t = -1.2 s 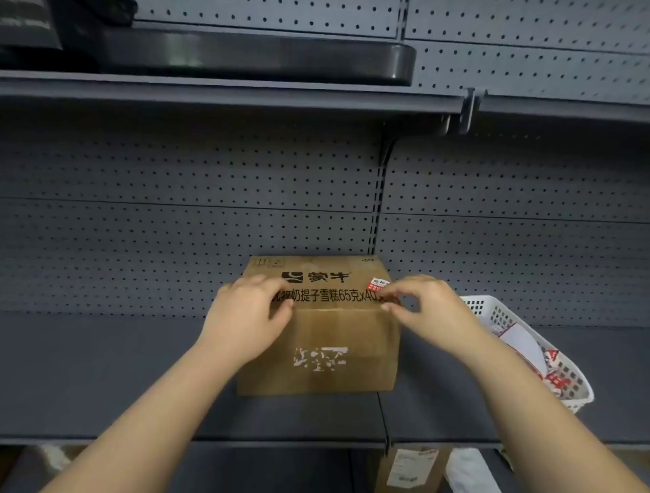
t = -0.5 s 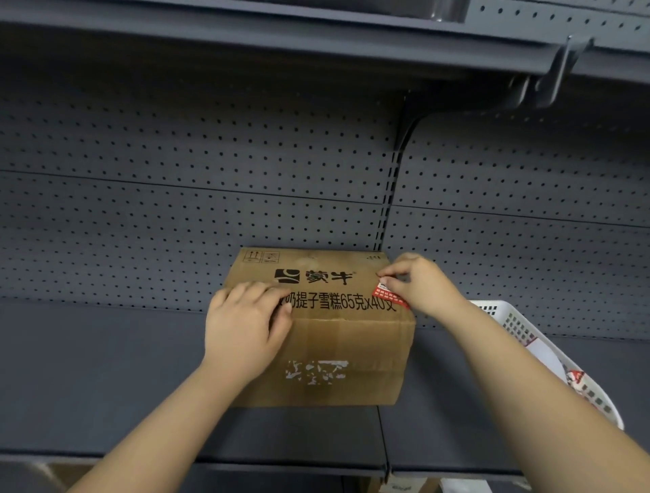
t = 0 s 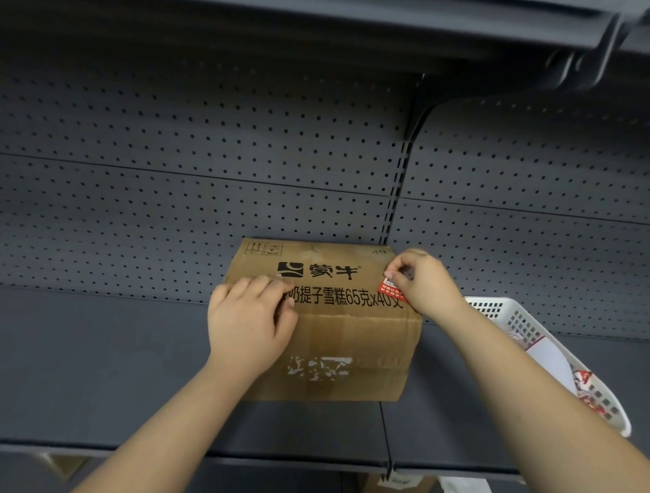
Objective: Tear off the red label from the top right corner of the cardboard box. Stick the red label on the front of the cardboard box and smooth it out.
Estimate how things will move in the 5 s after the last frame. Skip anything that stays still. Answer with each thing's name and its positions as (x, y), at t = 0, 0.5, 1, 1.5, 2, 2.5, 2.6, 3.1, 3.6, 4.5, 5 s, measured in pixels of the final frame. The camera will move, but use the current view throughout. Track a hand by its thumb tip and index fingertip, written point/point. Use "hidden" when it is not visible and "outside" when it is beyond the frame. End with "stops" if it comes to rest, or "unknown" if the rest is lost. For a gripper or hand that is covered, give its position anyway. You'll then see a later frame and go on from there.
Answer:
red and white label: (393, 290) (394, 289) (411, 288) (439, 299) (456, 322) (359, 408) (351, 428) (329, 415) (316, 401) (320, 374) (316, 369)
left hand: (284, 298)/(288, 294) (285, 299)/(287, 294) (285, 299)/(289, 293) (285, 300)/(289, 293) (285, 292)/(297, 264) (353, 380)/(360, 388) (355, 405)/(344, 408) (308, 398)/(306, 409) (289, 373)/(297, 382) (295, 355)/(291, 369) (291, 350)/(288, 364)
right hand: (387, 271)/(388, 274) (386, 270)/(389, 276) (424, 262)/(417, 272) (450, 290)/(443, 286) (472, 294)/(462, 298) (356, 361)/(352, 378) (338, 380)/(337, 396) (334, 390)/(343, 381) (346, 379)/(341, 392) (343, 358)/(352, 366) (335, 356)/(348, 361)

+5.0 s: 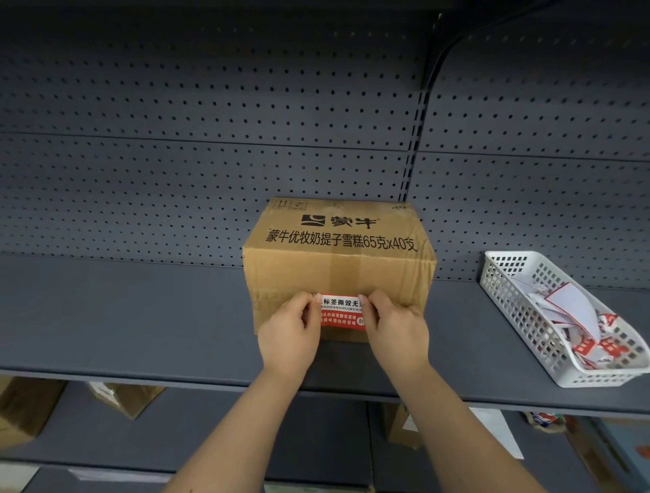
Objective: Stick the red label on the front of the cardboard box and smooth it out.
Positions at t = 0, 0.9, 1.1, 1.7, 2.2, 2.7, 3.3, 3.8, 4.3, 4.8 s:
left hand: (317, 296)/(316, 309) (317, 294)/(311, 317) (314, 294)/(300, 326) (327, 373)/(332, 327) (333, 350)/(329, 301) (315, 354)/(311, 304) (306, 361)/(299, 310) (303, 361)/(297, 313) (319, 348)/(310, 297) (292, 337)/(281, 288)
right hand: (358, 301)/(370, 307) (355, 305)/(370, 310) (357, 303)/(376, 313) (352, 373)/(341, 338) (356, 348)/(350, 305) (373, 355)/(366, 311) (385, 353)/(379, 313) (392, 354)/(381, 313) (375, 345)/(365, 299) (412, 340)/(393, 293)

